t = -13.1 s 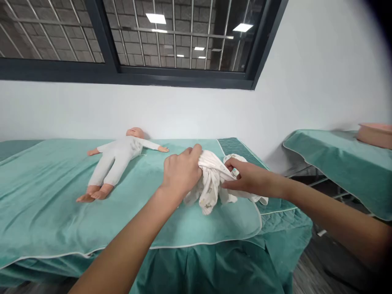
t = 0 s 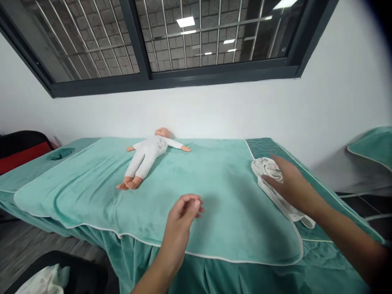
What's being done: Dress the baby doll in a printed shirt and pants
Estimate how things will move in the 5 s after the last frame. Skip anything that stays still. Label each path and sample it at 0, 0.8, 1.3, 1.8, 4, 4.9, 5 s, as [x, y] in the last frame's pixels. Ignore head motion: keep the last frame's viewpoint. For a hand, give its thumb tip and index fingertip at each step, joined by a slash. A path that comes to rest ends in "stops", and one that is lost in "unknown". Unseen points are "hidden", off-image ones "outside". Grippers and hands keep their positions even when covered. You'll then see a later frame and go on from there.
white baby shirt with teal print: [268, 174] [213, 192] [202, 201] [209, 209] [222, 206] [225, 193] [225, 192]
baby pants with teal print: [293, 208] [249, 197] [241, 198] [238, 193] [299, 189] [315, 202] [315, 202]
left hand: [198, 201]/[200, 200] [193, 196]/[194, 186] [185, 193]/[188, 184] [181, 192]/[187, 187] [202, 197]/[198, 198] [189, 158]/[191, 156] [178, 156]/[179, 154]
right hand: [266, 176]/[274, 156] [222, 199]/[216, 185] [214, 208]/[207, 190] [234, 171]/[230, 170] [294, 191]/[304, 176] [238, 160]/[230, 156] [251, 162]/[239, 162]

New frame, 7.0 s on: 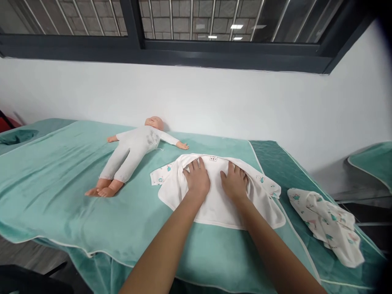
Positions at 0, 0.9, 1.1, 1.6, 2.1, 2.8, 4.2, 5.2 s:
white baby shirt with teal print: [216, 189] [215, 172] [214, 172] [214, 175] [214, 172] [215, 173] [214, 177] [219, 175]
left hand: [204, 169]/[200, 158] [207, 155]/[201, 145] [207, 155]/[200, 146] [207, 157]/[200, 151] [207, 157]/[200, 148] [207, 157]/[201, 148] [207, 158]/[207, 157] [170, 184]/[171, 180]
right hand: [224, 171]/[230, 162] [220, 157]/[230, 150] [221, 157]/[230, 150] [219, 159]/[228, 154] [220, 159]/[229, 152] [224, 158]/[226, 156] [211, 159]/[209, 153] [194, 163]/[192, 158]

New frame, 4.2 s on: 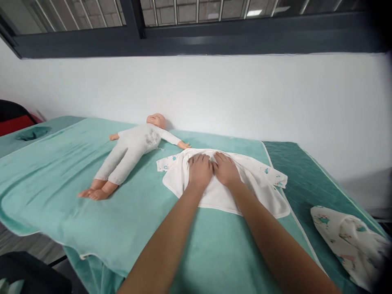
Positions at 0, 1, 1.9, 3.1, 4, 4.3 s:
white baby shirt with teal print: [217, 184] [223, 183] [228, 183] [221, 181] [217, 178] [218, 178]
left hand: [209, 161]/[210, 159] [165, 190]/[166, 186] [170, 192]/[172, 187] [178, 190]/[181, 188] [265, 201]/[259, 193] [255, 193]/[257, 185]
right hand: [214, 162]/[213, 154] [194, 166]/[193, 160] [183, 183]/[189, 169] [279, 166]/[284, 163] [259, 168]/[261, 167] [263, 165]/[263, 167]

